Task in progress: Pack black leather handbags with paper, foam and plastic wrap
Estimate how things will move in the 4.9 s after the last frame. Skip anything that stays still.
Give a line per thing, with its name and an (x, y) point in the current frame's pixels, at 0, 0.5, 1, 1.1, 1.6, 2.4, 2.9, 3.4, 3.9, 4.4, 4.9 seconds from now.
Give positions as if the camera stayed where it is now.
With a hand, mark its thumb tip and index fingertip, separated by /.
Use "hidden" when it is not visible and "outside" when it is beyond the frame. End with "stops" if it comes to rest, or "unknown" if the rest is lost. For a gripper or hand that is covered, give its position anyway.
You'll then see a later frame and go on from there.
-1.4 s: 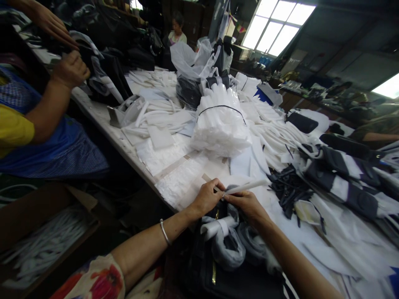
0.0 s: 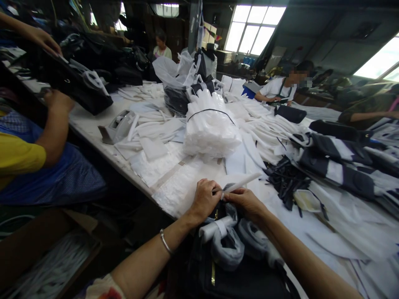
black leather handbag with wrapped straps: (237, 266) (236, 267) (236, 267) (236, 266) (238, 262) (239, 263) (233, 254) (234, 252) (233, 249) (236, 224) (235, 225)
white foam handle sleeve: (241, 184) (241, 183) (240, 183) (240, 183) (235, 178) (237, 182) (235, 182) (235, 182) (231, 179) (228, 178) (227, 177)
small white paper strip: (221, 194) (228, 201) (233, 202) (233, 201) (232, 199) (223, 192) stops
left hand: (219, 192)/(221, 193) (218, 194)/(225, 196) (222, 194)/(222, 192) (223, 194)/(221, 193) (222, 194)/(224, 194) (222, 194)/(223, 193) (224, 192)/(223, 191) (225, 191)/(223, 191) (228, 191)/(223, 190) (229, 191)/(220, 186) (228, 188)/(220, 185)
right hand: (223, 196)/(222, 195) (224, 194)/(223, 196) (221, 196)/(223, 195) (221, 195)/(223, 195) (224, 192)/(224, 196) (225, 195)/(225, 195) (225, 197)/(226, 197) (225, 197)/(227, 198) (309, 204)/(306, 197) outside outside

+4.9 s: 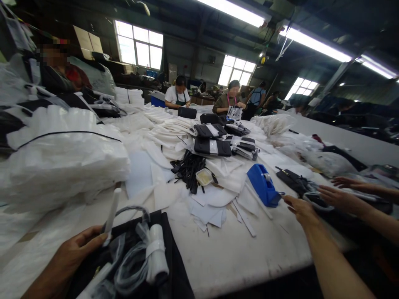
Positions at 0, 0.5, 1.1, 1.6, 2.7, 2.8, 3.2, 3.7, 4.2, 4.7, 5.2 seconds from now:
black leather handbag with wrapped straps: (134, 270) outside outside outside outside outside outside outside outside outside outside
white foam handle sleeve: (112, 214) (115, 213) (118, 210) (124, 211) (118, 210) (115, 212) (122, 206) (121, 212) (122, 214) (130, 212) (135, 216)
left hand: (108, 232)/(107, 230) (103, 241)/(106, 238) (102, 244)/(108, 239) (103, 244)/(108, 241) (102, 244)/(113, 225) (101, 245)/(113, 232) (107, 240)/(111, 230) (118, 226)/(125, 205) (121, 217)/(126, 206) (125, 219)/(131, 205) (135, 219)/(147, 213)

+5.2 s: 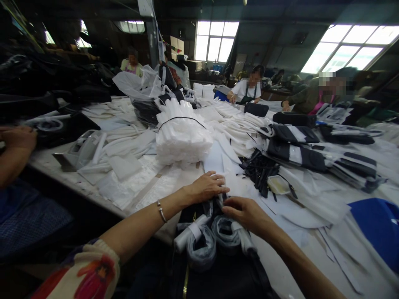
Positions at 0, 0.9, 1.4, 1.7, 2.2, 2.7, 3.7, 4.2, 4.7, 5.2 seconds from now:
black leather handbag with wrapped straps: (217, 264) (211, 259) (209, 258) (213, 257) (215, 265) (216, 268) stops
white foam handle sleeve: (219, 190) hidden hidden hidden (223, 199) (224, 202) (216, 187) (219, 189) (215, 187) (215, 188)
left hand: (220, 193)/(228, 192) (223, 195)/(225, 195) (221, 196)/(222, 196) (220, 193)/(221, 196) (223, 194)/(223, 196) (226, 198)/(227, 198) (219, 197)/(214, 198) (225, 202)/(221, 202) (220, 201)/(219, 203) (222, 203)/(221, 206)
right hand: (225, 206)/(223, 205) (225, 201)/(223, 201) (226, 200)/(225, 201) (271, 200)/(268, 202) (270, 193)/(264, 190) (229, 201)/(228, 202) (228, 203)/(224, 201) (229, 205)/(224, 202) (226, 203)/(226, 202) (228, 204)/(229, 204)

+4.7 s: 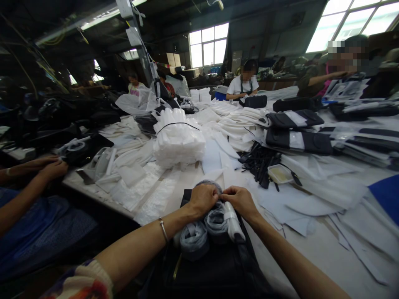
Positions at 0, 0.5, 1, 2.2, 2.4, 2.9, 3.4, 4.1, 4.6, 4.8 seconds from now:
black leather handbag with wrapped straps: (209, 256) (210, 257) (209, 257) (207, 259) (206, 260) (207, 258) (204, 259) (198, 265) stops
white foam handle sleeve: (210, 183) (209, 183) (201, 184) (204, 182) (204, 182) (202, 183) (205, 183) (205, 187) (204, 186) (202, 187)
left hand: (216, 195)/(216, 197) (217, 196)/(217, 200) (219, 201)/(229, 206) (213, 194)/(214, 201) (211, 197)/(216, 200) (215, 197)/(213, 196) (211, 201)/(216, 203) (215, 199)/(212, 201) (219, 204)/(212, 206) (214, 202)/(211, 205)
right hand: (221, 196)/(222, 196) (222, 197)/(224, 197) (217, 199)/(221, 200) (218, 198)/(218, 200) (218, 198)/(218, 200) (217, 200)/(215, 200) (220, 196)/(218, 198) (217, 200)/(215, 204) (214, 202)/(219, 200) (220, 198)/(221, 198)

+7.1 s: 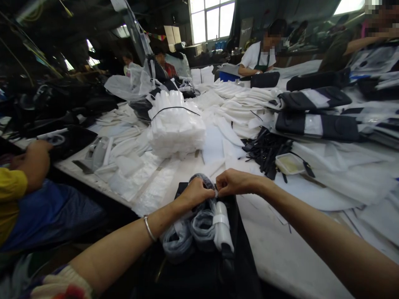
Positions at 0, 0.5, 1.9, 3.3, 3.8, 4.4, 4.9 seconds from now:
black leather handbag with wrapped straps: (196, 257) (196, 256) (197, 253) (207, 252) (220, 233) (219, 226) (214, 226)
white foam handle sleeve: (201, 177) (202, 177) (202, 175) (202, 175) (214, 166) (213, 167) (207, 167)
left hand: (214, 194)/(208, 195) (215, 196)/(210, 198) (217, 195)/(215, 195) (179, 208)/(183, 197) (201, 181)/(203, 176) (188, 189)/(191, 175) (183, 184)/(183, 181)
right hand: (222, 196)/(222, 195) (219, 193)/(217, 192) (214, 196)/(209, 181) (243, 211)/(243, 204) (250, 199)/(252, 185) (229, 208)/(224, 201) (212, 186)/(209, 187)

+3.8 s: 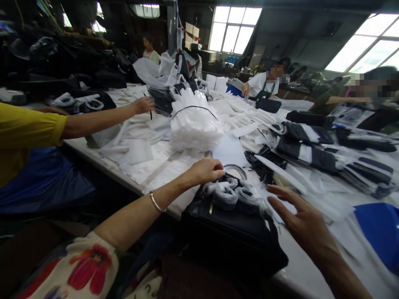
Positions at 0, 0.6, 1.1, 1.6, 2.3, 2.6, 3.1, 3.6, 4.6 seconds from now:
black leather handbag with wrapped straps: (234, 223) (232, 218) (230, 216) (228, 215) (226, 211) (224, 211) (226, 213) (227, 214) (231, 218)
left hand: (221, 178)/(221, 174) (208, 183)/(208, 172) (204, 177)/(200, 175) (202, 179)/(203, 173) (207, 173)/(203, 174) (202, 173)/(202, 174) (203, 173)/(200, 173) (204, 179)/(206, 181) (200, 197)/(202, 200)
right hand: (266, 198)/(264, 189) (242, 205)/(236, 198) (231, 184)/(226, 184) (220, 179)/(210, 180) (215, 173)/(213, 174) (217, 177)/(218, 172) (218, 175)/(214, 178) (218, 177)/(211, 176) (265, 231)/(255, 230)

